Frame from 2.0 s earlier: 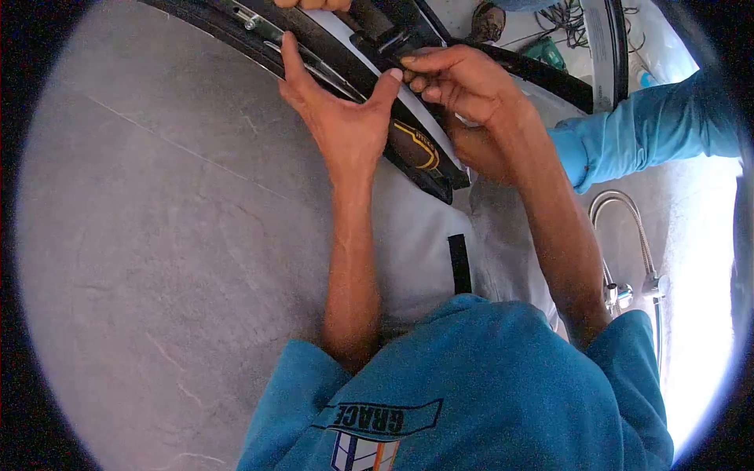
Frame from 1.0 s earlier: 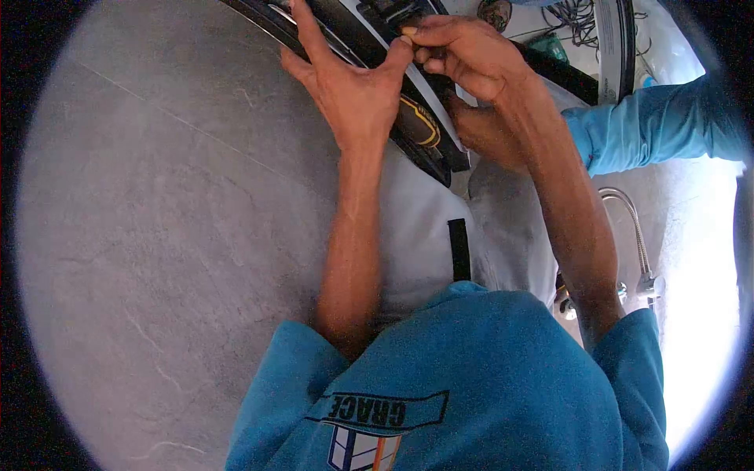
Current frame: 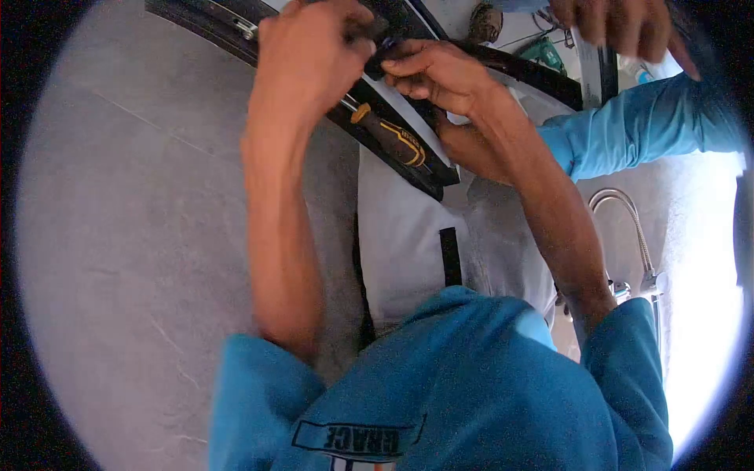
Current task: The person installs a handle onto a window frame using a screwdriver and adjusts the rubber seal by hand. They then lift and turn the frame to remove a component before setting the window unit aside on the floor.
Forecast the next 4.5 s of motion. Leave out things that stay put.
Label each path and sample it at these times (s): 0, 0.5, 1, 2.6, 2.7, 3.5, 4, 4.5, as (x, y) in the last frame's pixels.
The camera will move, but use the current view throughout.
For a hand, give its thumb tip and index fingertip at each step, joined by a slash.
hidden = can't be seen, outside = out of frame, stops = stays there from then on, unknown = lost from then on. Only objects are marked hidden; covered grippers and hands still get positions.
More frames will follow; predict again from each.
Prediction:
black window handle: (381, 49) (383, 46) (391, 43) (397, 43) (397, 42) (400, 52) (409, 57) (406, 59)
left hand: (358, 60)/(353, 15) (347, 67)/(408, 8) (370, 80)/(436, 27) (358, 67)/(410, 33) (358, 70)/(409, 41) (367, 70)/(413, 17) (344, 61)/(280, 37) (366, 67)/(261, 54)
right hand: (385, 68)/(385, 70) (383, 69)/(383, 65) (391, 68)/(384, 61) (375, 62)/(372, 81) (376, 61)/(371, 79) (404, 69)/(401, 88) (419, 71)/(419, 88) (410, 75)/(410, 92)

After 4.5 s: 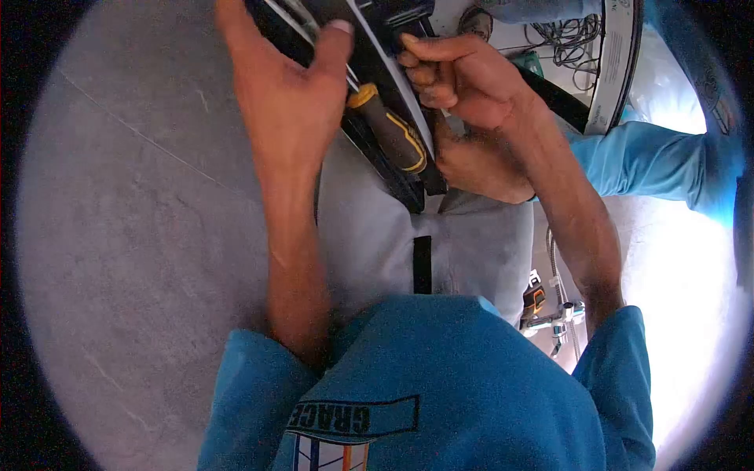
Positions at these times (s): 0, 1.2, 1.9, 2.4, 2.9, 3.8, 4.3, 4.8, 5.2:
black window handle: (408, 18) (381, 4) (369, 25) (356, 15) (350, 6) outside (362, 13) (360, 7) outside
left hand: outside (369, 18)/outside (333, 18)/(240, 9) (341, 21)/(240, 14) (342, 22)/(233, 12) (347, 15)/(237, 8) (358, 27)/(242, 10) (357, 30)/(247, 13) outside
right hand: (407, 39)/(400, 60) (370, 15)/(381, 48) (347, 40)/(358, 40) (346, 24)/(340, 28) (345, 16)/(341, 11) outside/(344, 29) (363, 24)/(374, 42) (365, 15)/(362, 42) (362, 23)/(368, 39)

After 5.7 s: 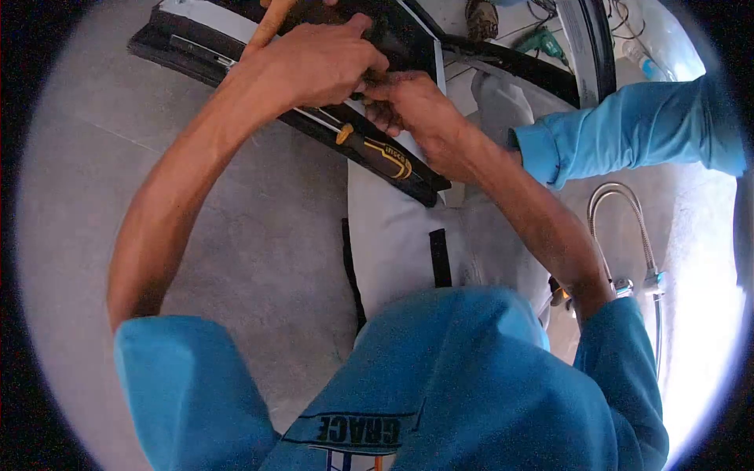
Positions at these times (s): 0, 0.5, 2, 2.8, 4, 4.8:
black and yellow screwdriver: (349, 138) (350, 134) (460, 88) (462, 87) (460, 77) (416, 43)
black window handle: (375, 73) (384, 86) (385, 70) (375, 73) (377, 89) (362, 69)
left hand: (354, 83)/(373, 70) (345, 78)/(354, 69) (347, 80)/(359, 65) (353, 88)/(397, 17) (350, 92)/(375, 75) (326, 132)/(366, 89)
right hand: (361, 99)/(362, 109) (366, 156)/(365, 123) (454, 79)/(456, 78) (446, 82)/(450, 77) (449, 75)/(451, 66) (371, 15)/(383, 29)

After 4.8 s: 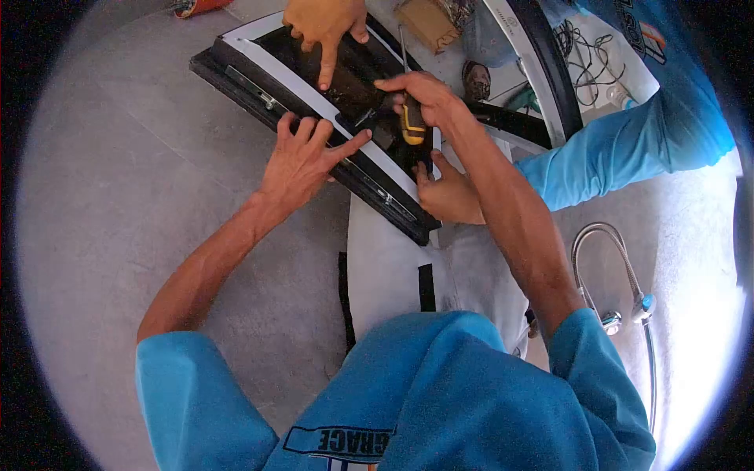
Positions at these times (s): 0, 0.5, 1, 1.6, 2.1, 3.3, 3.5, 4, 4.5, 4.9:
black and yellow screwdriver: (410, 101) (409, 94) (421, 101) (407, 100) (414, 110) (427, 186) (428, 186) (427, 180) (400, 144) (400, 131)
black window handle: (365, 120) (367, 109) (374, 111) (375, 109) (361, 117) (356, 120) stops
black and white window frame with glass: (351, 89) (351, 89) (351, 89) (351, 89) (357, 88) (353, 106) (355, 107) (360, 101) (362, 92) (351, 93)
left hand: (333, 169)/(367, 135) (334, 150)/(380, 128) (324, 150)/(372, 128) (357, 138)/(360, 130) (304, 65)/(304, 57) (279, 58)/(274, 52) (279, 61)/(274, 52) (278, 57)/(277, 49) (283, 53)/(279, 45) (283, 52)/(279, 46)
right hand: (375, 76)/(383, 88) (385, 95)/(385, 89) (386, 80)/(391, 75) (377, 100)/(373, 80) (379, 105)/(379, 92) (404, 151)/(410, 168) (406, 157)/(411, 171) (416, 144)/(414, 150) (390, 110)/(389, 115) (384, 104)/(387, 110)

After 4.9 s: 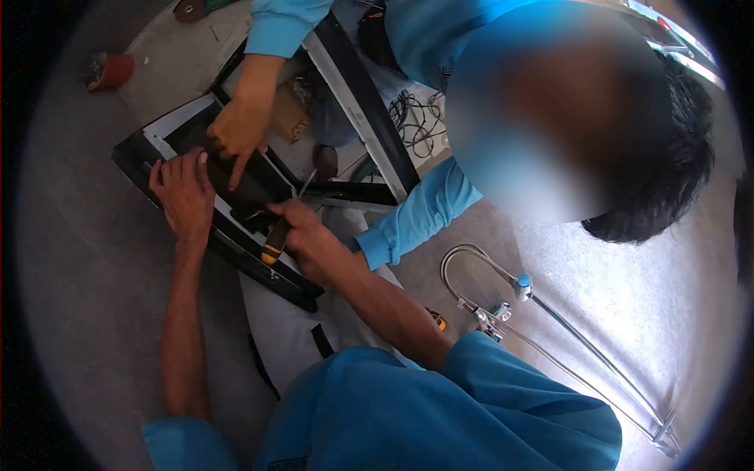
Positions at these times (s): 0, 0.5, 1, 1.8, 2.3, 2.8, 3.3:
black and yellow screwdriver: (286, 219) (296, 223) (294, 232) (296, 215) (273, 273) (268, 271) (289, 270)
left hand: (201, 155)/(197, 149) (203, 157)/(200, 147) (201, 158)/(198, 148) (205, 167)/(197, 160) (239, 245)/(233, 244) (259, 251)/(254, 244) (271, 243)/(266, 236)
right hand: (270, 198)/(271, 203) (278, 209)/(277, 211) (281, 204)/(276, 221) (275, 176)/(274, 182) (281, 286)/(274, 260) (282, 286)/(277, 264) (285, 253)/(278, 235)

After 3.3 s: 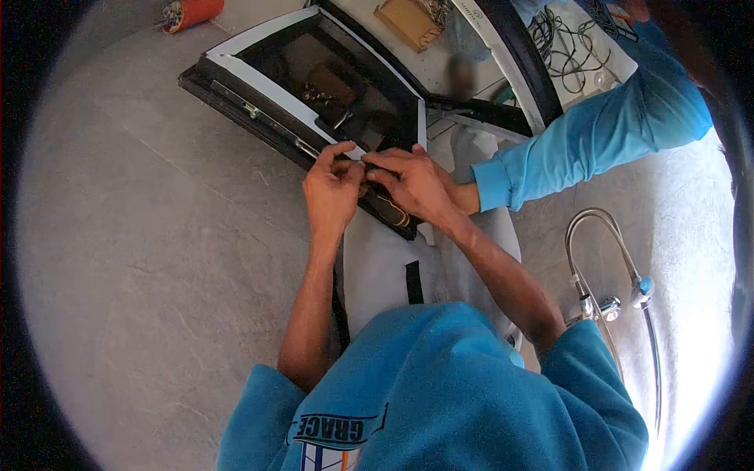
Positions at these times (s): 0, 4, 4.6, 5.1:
black and white window frame with glass: (336, 86) (326, 147) (335, 146) (338, 146)
left hand: (357, 161)/(355, 152) (218, 77)/(188, 80) (224, 80)/(194, 81) (218, 100)/(187, 109)
right hand: (375, 175)/(369, 152) (347, 140)/(346, 140) (357, 136)/(353, 139) (355, 137)/(352, 141)

